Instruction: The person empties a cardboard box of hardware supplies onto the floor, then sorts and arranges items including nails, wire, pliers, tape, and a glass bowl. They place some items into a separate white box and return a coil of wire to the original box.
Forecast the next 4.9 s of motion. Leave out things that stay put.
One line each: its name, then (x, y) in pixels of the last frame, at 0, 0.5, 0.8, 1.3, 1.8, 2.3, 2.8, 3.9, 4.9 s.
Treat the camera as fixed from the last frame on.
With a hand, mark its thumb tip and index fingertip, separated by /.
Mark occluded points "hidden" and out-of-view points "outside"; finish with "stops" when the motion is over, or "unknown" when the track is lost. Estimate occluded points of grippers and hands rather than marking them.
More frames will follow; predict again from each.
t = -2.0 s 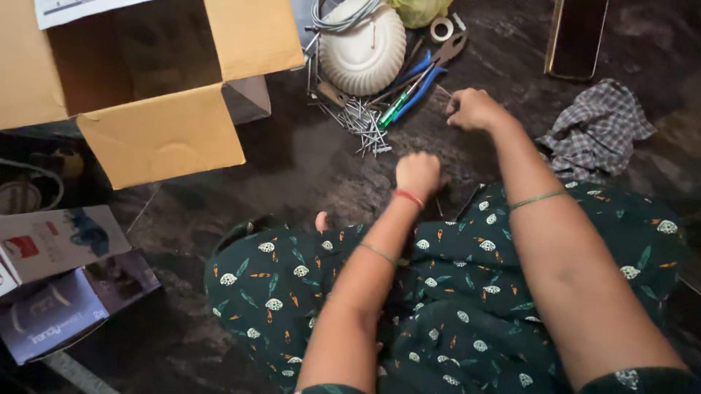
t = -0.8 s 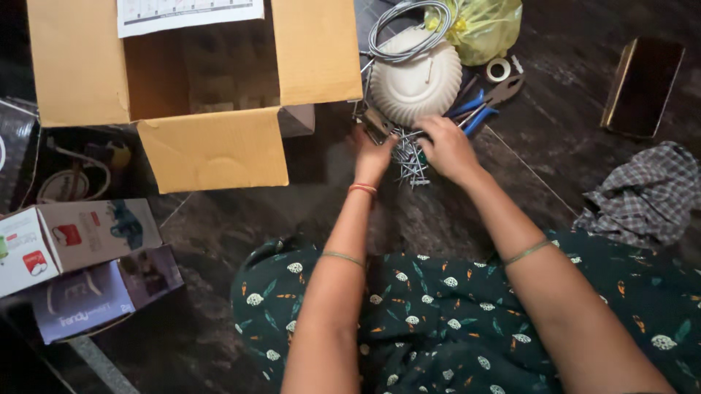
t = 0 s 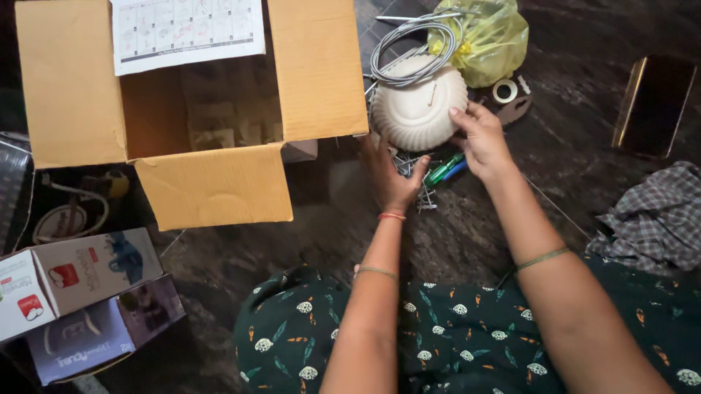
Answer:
silver foil paper bowl with white underside: (418, 104) (446, 104) (487, 75) (477, 75) (483, 94) (492, 98) (582, 69) (580, 54) (580, 54)
yellow plastic bag: (482, 42) (482, 42) (482, 42) (482, 42) (482, 42) (482, 42) (482, 42) (482, 42) (456, 26)
left hand: (428, 158)/(384, 132) (428, 157)/(375, 131) (434, 158)/(390, 126) (439, 159)/(419, 134) (414, 148)/(399, 138) (452, 130)/(423, 114) (509, 142)/(489, 115) (455, 140)/(426, 111) (462, 142)/(424, 112)
right hand: (453, 111)/(455, 101) (490, 89)/(476, 81) (545, 77)/(540, 62) (469, 130)/(468, 117) (488, 112)/(516, 82) (498, 105)/(524, 76) (594, 84)/(604, 80) (490, 85)/(510, 67) (471, 59)/(477, 48)

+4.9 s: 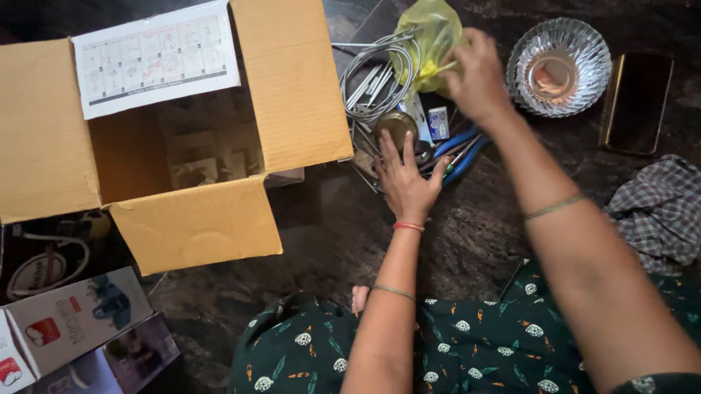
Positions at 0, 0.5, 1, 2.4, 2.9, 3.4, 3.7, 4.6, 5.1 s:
yellow plastic bag: (429, 44) (480, 59) (490, 28) (488, 35) stops
gold metal jar lid: (395, 129) (395, 129) (395, 129) (395, 129) (395, 129) (395, 129) (395, 129) (397, 145) (409, 145)
blue-handled pliers: (469, 140) (469, 140) (469, 140) (469, 140) (467, 155) (482, 146) (490, 150) stops
left hand: (447, 158)/(406, 131) (446, 156)/(403, 131) (444, 157)/(407, 131) (443, 158)/(408, 132) (434, 157)/(406, 138) (415, 165)/(389, 154) (409, 165)/(393, 165) (404, 156)/(377, 146) (401, 154)/(390, 151)
right hand: (447, 75)/(452, 64) (524, 27)/(517, 18) outside (518, 109)/(527, 86) (459, 141)/(466, 122) (454, 169)/(451, 148) (431, 156)/(427, 134) (415, 151)/(417, 132) (415, 145)/(415, 132)

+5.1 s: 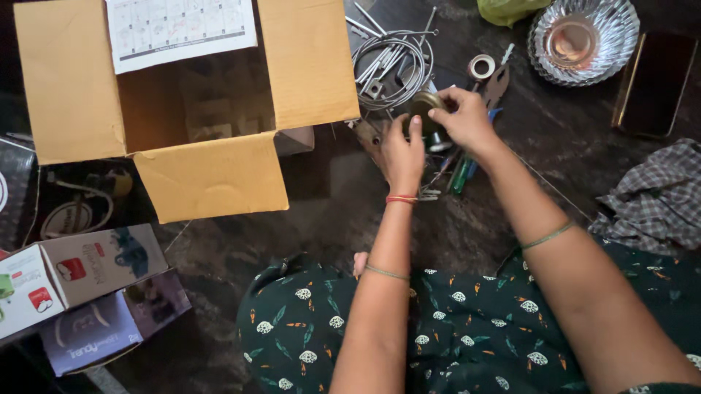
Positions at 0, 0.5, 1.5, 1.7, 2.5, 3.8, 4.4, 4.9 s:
gold metal jar lid: (425, 113) (477, 99) (469, 98) (470, 103) (486, 95) (582, 33) (589, 25) (589, 25)
blue-handled pliers: (492, 98) (492, 98) (492, 98) (492, 98) (492, 98) (492, 98) (492, 98) (515, 100)
black tape roll: (437, 140) (437, 140) (446, 137) (438, 131) (422, 126) stops
left hand: (416, 120)/(406, 117) (441, 149)/(417, 129) (435, 133)/(425, 132) (427, 128)/(417, 131) (438, 127)/(408, 116) (490, 161)/(502, 138) (489, 161)/(501, 136) (474, 145)/(471, 131)
right hand: (431, 114)/(432, 101) (481, 107)/(481, 92) (463, 123)/(479, 86) (470, 108)/(498, 87) (498, 90)/(498, 77) (578, 55)/(599, 39) (571, 70)/(587, 62) (492, 108)/(513, 101)

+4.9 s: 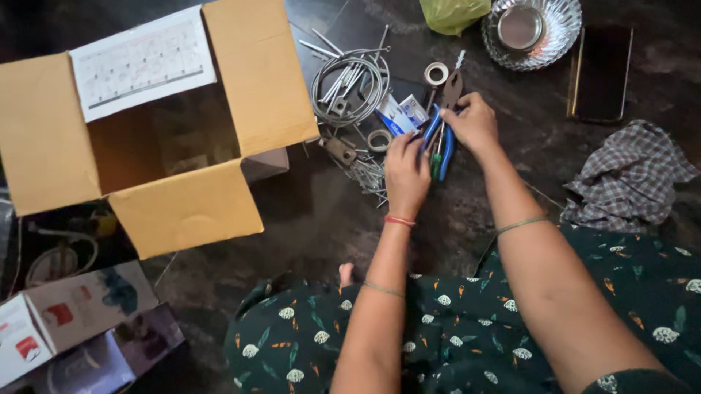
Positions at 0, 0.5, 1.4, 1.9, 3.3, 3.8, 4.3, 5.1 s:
green-handled screwdriver: (436, 162) (429, 157) (406, 128) (414, 136) (415, 149) stops
blue and white Gillette pack: (393, 116) (393, 116) (393, 116) (393, 116) (388, 116) (417, 116) (402, 133) (399, 149)
small white and blue blade box: (413, 111) (413, 111) (413, 111) (413, 111) (398, 113) (428, 99) (422, 114) (453, 118)
left hand: (426, 152)/(421, 140) (388, 159)/(356, 147) (396, 159)/(363, 145) (399, 161)/(372, 146) (401, 161)/(365, 146) (401, 160)/(363, 145) (378, 147)/(360, 137) (398, 149)/(387, 118)
right hand: (444, 114)/(463, 105) (445, 123)/(458, 102) (424, 77)/(431, 77) (426, 100)/(434, 82) (388, 130)/(397, 103) (415, 117)/(415, 107) (405, 136)/(405, 115) (442, 113)/(444, 107)

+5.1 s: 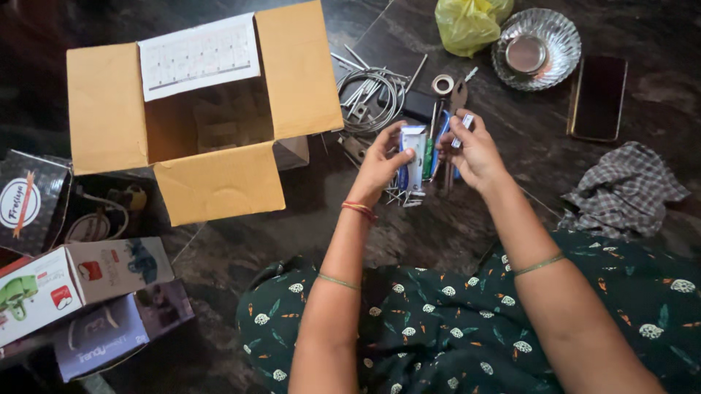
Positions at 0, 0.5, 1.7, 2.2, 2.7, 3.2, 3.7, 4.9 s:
blue and white Gillette pack: (412, 153) (420, 151) (411, 153) (402, 133) (421, 153) (433, 148) (503, 103) (553, 54)
small white and blue blade box: (462, 129) (458, 127) (448, 121) (420, 142) (418, 139) (432, 137) (516, 95) (532, 56)
left hand: (411, 152)/(403, 125) (420, 151)/(416, 122) (407, 142)/(395, 129) (397, 138)/(389, 130) (411, 145)/(399, 129) (436, 147)/(417, 128) (496, 138)/(484, 117) (502, 149)/(498, 134)
right hand: (453, 124)/(456, 119) (436, 128)/(438, 119) (437, 125)/(444, 115) (408, 151)/(417, 126) (432, 133)/(422, 128) (442, 129)/(432, 133) (527, 98)/(508, 96) (548, 61)/(567, 43)

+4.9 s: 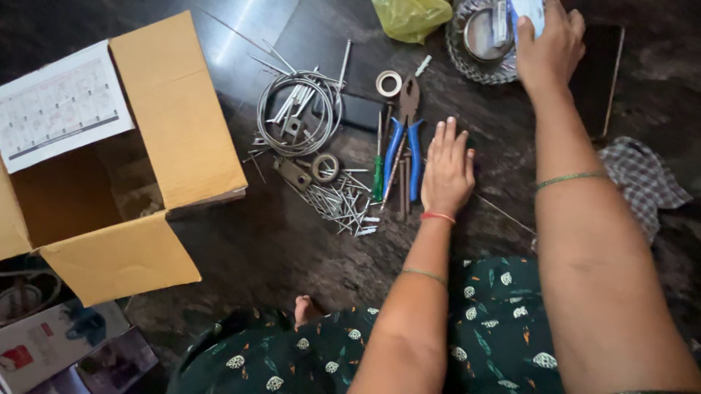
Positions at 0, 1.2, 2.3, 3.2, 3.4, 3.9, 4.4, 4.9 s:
coil of silver wire: (299, 114) (299, 114) (299, 114) (302, 97) (306, 95) (346, 118) (348, 108) (350, 121)
left hand: (470, 152)/(464, 133) (469, 156)/(461, 134) (315, 194)/(296, 177) (311, 170)/(269, 150) (309, 172)/(271, 145) (312, 170)/(270, 143) (314, 164)/(274, 146) (327, 169)/(297, 138)
right hand: (523, 26)/outside (453, 77)/(465, 43) (366, 165)/(373, 147) (262, 111)/(245, 63) (268, 121)/(256, 76) (303, 117)/(300, 79) (297, 132)/(282, 108) (364, 171)/(346, 141)

